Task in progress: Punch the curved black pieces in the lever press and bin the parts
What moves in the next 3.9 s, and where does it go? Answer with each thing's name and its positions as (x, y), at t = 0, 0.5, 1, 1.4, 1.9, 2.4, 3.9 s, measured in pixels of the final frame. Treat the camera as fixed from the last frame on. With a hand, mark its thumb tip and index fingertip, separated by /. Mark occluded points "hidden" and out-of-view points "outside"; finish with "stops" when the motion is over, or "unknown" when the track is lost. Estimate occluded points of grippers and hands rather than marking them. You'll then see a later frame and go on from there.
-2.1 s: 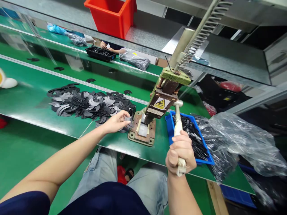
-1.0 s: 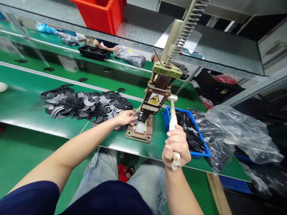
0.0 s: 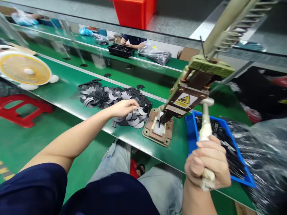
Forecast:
tape-wrapped press lever: (206, 133) (207, 132) (207, 133) (207, 134) (207, 136) (274, 121) (278, 110)
curved black piece: (159, 119) (159, 119) (159, 119) (159, 119) (159, 119) (156, 119) (158, 140)
curved black piece: hidden (120, 120) (128, 109) (154, 115) (156, 117) (156, 116) (158, 139)
left hand: (137, 109)/(138, 109) (119, 123)/(121, 117) (129, 114)/(129, 111) (156, 119)/(152, 120) (158, 121)/(152, 120) (159, 122)/(154, 121) (156, 142)/(147, 144)
right hand: (195, 155)/(195, 161) (194, 156)/(197, 163) (195, 156)/(197, 163) (194, 155)/(196, 163) (198, 155)/(198, 163) (285, 130)/outside (158, 149)/(156, 144)

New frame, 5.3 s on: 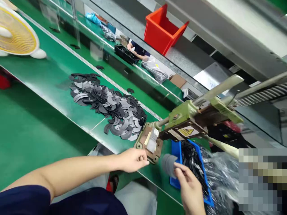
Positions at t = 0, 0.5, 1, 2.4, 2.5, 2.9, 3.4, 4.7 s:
tape-wrapped press lever: (240, 155) (240, 155) (240, 155) (240, 155) (240, 155) (240, 155) (240, 155) (197, 168)
curved black piece: (170, 165) (159, 129) (153, 109) stops
thin black plastic strip: hidden hidden hidden (196, 172) (196, 172) (191, 181) (154, 183) (154, 140)
left hand: (148, 167)/(144, 167) (140, 170)/(138, 167) (140, 168)/(136, 168) (140, 171)/(134, 171) (140, 170)/(134, 170) (148, 176)/(145, 173) (152, 189)/(153, 184) (152, 139)/(153, 139)

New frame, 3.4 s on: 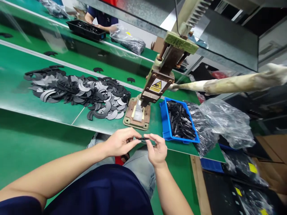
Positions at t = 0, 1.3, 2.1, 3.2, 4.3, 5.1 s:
tape-wrapped press lever: (226, 85) (174, 112) stops
thin black plastic strip: (143, 139) (139, 108) hidden hidden hidden hidden
curved black piece: hidden hidden hidden (86, 110) (99, 114) (135, 104)
left hand: (139, 142)/(141, 139) (137, 107)/(139, 108) unknown
right hand: (147, 141)/(151, 135) (168, 133)/(167, 139) (164, 132)/(167, 137) (164, 132)/(167, 137) (166, 132)/(167, 137) (167, 133)/(168, 137)

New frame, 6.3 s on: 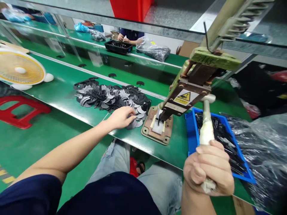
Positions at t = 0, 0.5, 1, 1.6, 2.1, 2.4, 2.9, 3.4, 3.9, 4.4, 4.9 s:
tape-wrapped press lever: (207, 133) (207, 134) (207, 133) (204, 132) (204, 132) (229, 127) outside stops
thin black plastic strip: (159, 121) (159, 121) (159, 121) (159, 121) (159, 121) (160, 122) (155, 131) (154, 144) (156, 149) (155, 142) (155, 121)
curved black piece: (158, 118) (158, 118) (158, 118) (158, 118) (158, 118) (156, 120) (148, 130) (147, 142) (149, 150) (150, 143) (153, 122)
curved black piece: hidden (136, 124) (141, 124) (155, 114) (156, 115) (156, 116) (150, 126) (150, 136) (153, 143) (151, 138) (154, 119)
left hand: (137, 117)/(136, 116) (133, 127)/(134, 123) (141, 128)/(139, 128) (157, 118)/(154, 119) (157, 120)/(156, 119) (158, 120)/(157, 119) (154, 129)/(147, 130) (155, 140)/(148, 141) (156, 142)/(143, 143) (154, 139)/(149, 138) (157, 119)/(154, 119)

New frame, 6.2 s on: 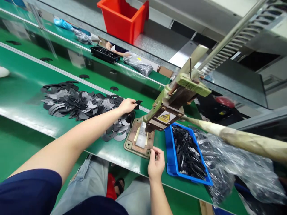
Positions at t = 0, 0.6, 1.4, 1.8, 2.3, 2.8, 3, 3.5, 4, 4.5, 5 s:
tape-wrapped press lever: (235, 137) (235, 137) (235, 137) (235, 137) (235, 137) (235, 137) (235, 137) (235, 137) (235, 137) (240, 138) (205, 153)
thin black plastic strip: hidden hidden hidden (185, 158) (182, 153) (200, 154) (168, 159) (137, 170) (136, 171) (139, 131) (143, 132)
left hand: (138, 105)/(137, 106) (120, 100)/(122, 98) (95, 142)/(97, 135) (92, 145)/(92, 138) (96, 146)/(97, 140) (112, 152)/(115, 149) (133, 165)/(137, 159) (134, 173)/(139, 170) (136, 172)/(133, 173) (137, 131)/(138, 131) (141, 133)/(142, 135)
right hand: (153, 151)/(153, 148) (152, 150)/(153, 148) (182, 162)/(184, 158) (182, 157)/(184, 156) (182, 154)/(183, 156) (201, 155)/(201, 153) (171, 162)/(174, 154) (143, 173)/(143, 166) (139, 174)/(137, 170) (236, 166)/(251, 144) (219, 175)/(208, 178)

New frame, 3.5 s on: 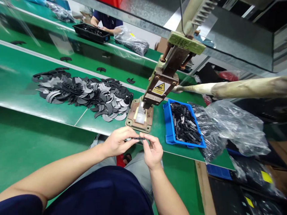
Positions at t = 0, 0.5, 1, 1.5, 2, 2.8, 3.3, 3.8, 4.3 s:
tape-wrapped press lever: (231, 89) (231, 89) (233, 89) (197, 109) (178, 113) stops
thin black plastic strip: (139, 139) (138, 139) (139, 109) (143, 109) hidden hidden hidden hidden hidden
curved black piece: hidden hidden hidden hidden hidden (100, 112) (101, 116) (111, 109) (139, 106)
left hand: (136, 141)/(140, 138) (137, 140)/(136, 141) (137, 109)/(137, 109) (141, 111)/(142, 113) (119, 102)/(122, 100) (102, 114)/(101, 111) (99, 119)/(98, 115) (113, 113)/(108, 117) (143, 109)/(138, 109)
right hand: (144, 141)/(144, 136) (141, 142)/(138, 138) (225, 113)/(245, 92) (207, 120)/(199, 128) (171, 134)/(169, 139) (171, 132)/(170, 139) (170, 132)/(170, 139) (170, 134)/(170, 139) (170, 134)/(170, 139)

